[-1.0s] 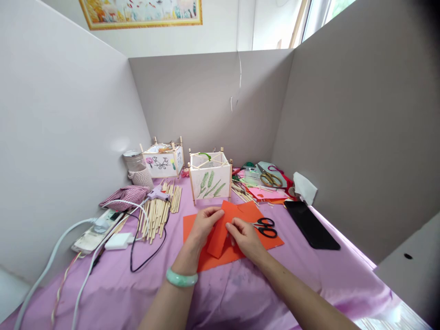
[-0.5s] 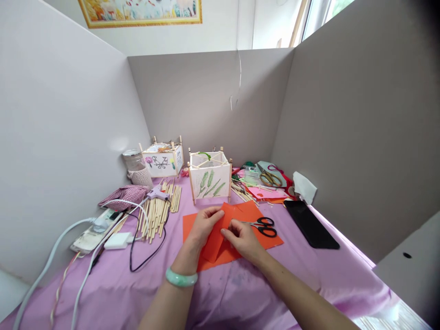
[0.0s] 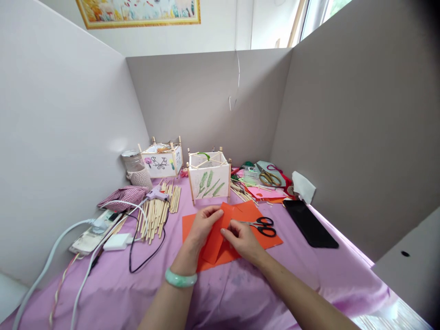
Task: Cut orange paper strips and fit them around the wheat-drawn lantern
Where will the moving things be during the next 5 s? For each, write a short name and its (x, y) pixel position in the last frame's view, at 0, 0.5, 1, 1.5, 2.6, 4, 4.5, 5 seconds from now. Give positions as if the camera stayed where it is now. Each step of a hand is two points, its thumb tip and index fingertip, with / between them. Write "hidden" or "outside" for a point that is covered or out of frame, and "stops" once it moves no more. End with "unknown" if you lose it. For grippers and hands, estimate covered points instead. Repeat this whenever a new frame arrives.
orange paper strip: (215, 238) (216, 237) (224, 218) (221, 216) (222, 217) (217, 219) (216, 221) (219, 224)
left hand: (223, 212)/(225, 211) (225, 212)/(225, 215) (219, 208)/(221, 209) (217, 206)/(220, 206) (219, 207)/(219, 208) (211, 202)/(209, 206) (211, 203)/(210, 207) (212, 207)/(209, 212)
right hand: (222, 229)/(230, 237) (223, 226)/(229, 238) (229, 219)/(228, 225) (224, 227)/(227, 234) (224, 227)/(225, 231) (221, 228)/(227, 234) (220, 229)/(226, 235) (223, 228)/(231, 236)

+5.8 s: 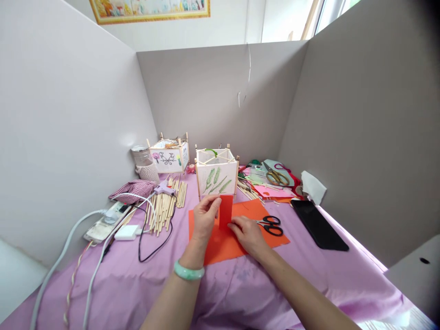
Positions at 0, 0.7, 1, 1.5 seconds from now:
left hand: (219, 200)/(220, 199) (229, 208)/(228, 206) (229, 207)/(229, 211) (221, 204)/(222, 206)
right hand: (231, 224)/(228, 226) (230, 222)/(234, 229) (232, 220)/(239, 228) (235, 214)/(245, 226)

